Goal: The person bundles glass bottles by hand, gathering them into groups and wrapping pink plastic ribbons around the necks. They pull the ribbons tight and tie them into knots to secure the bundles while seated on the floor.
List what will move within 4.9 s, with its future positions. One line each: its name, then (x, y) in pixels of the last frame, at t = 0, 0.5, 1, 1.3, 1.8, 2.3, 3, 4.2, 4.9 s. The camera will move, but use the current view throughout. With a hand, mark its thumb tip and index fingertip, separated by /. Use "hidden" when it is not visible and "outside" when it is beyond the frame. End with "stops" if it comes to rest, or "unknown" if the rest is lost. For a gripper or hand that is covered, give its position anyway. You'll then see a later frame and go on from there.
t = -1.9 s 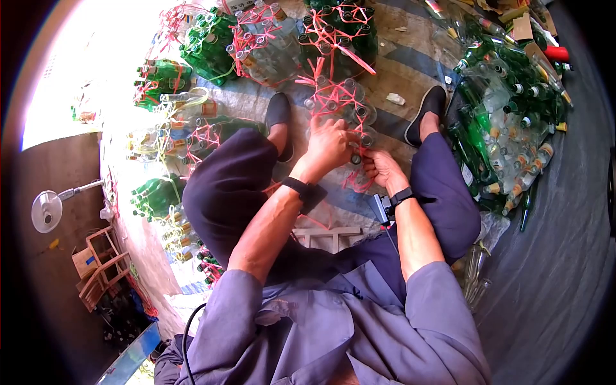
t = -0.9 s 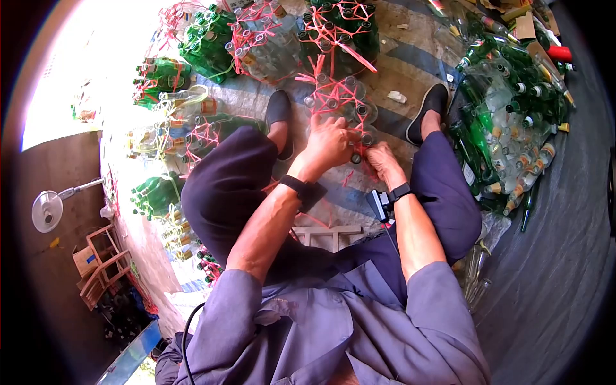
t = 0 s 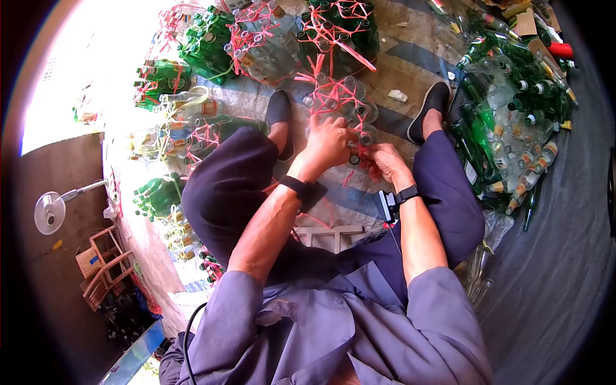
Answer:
pink plastic ribbon: (365, 154) (364, 153) (364, 153) (363, 153) (363, 154) (361, 151) (359, 149) (359, 149) (352, 147)
left hand: (349, 148)/(356, 139) (349, 148)/(356, 136) (349, 148)/(355, 138) (348, 148)/(355, 140) (349, 143)/(350, 141) (348, 143)/(346, 141) (354, 132)/(353, 129) (353, 131)/(353, 129) (335, 125)/(336, 123)

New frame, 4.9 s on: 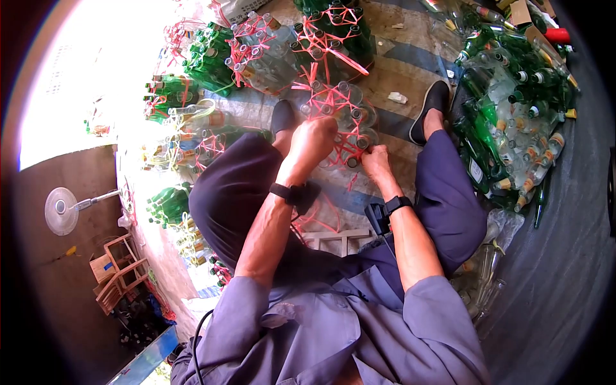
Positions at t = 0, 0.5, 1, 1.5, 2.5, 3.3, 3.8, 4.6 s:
bundle of clear glass bottles: (344, 123) (344, 123) (344, 123) (337, 127) (331, 138) (331, 141) (336, 140) (338, 138)
pink plastic ribbon: (350, 150) (352, 151) (355, 153) (358, 160) (337, 180) (334, 180) (342, 178) (353, 179)
left hand: (330, 130)/(332, 128) (331, 128)/(331, 125) (335, 132)/(335, 122) (334, 154)/(334, 133) (302, 159)/(292, 145) (319, 174)/(320, 167) (331, 178)/(321, 168) (335, 176)/(329, 166)
right hand: (362, 146)/(362, 152) (364, 149)/(365, 158) (366, 149)/(368, 162) (365, 156)/(370, 169) (340, 185)/(347, 194) (341, 184)/(346, 194) (348, 181)/(354, 191) (364, 187)/(369, 194)

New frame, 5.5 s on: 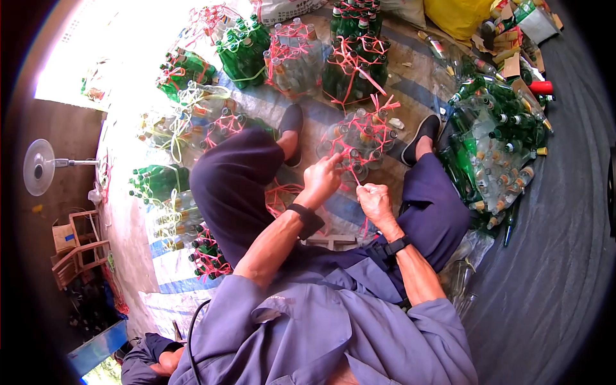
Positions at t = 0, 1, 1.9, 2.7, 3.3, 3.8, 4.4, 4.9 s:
pink plastic ribbon: (356, 178) (341, 173) (338, 166) (337, 163) (337, 170) (337, 171) (341, 172) (342, 172)
right hand: (359, 185)/(362, 196) (337, 179)/(341, 187) (332, 171)/(335, 178) (332, 165)/(334, 174) (335, 173)/(340, 184) (332, 175)/(337, 182) (340, 172)/(339, 182) (335, 174)/(338, 186)

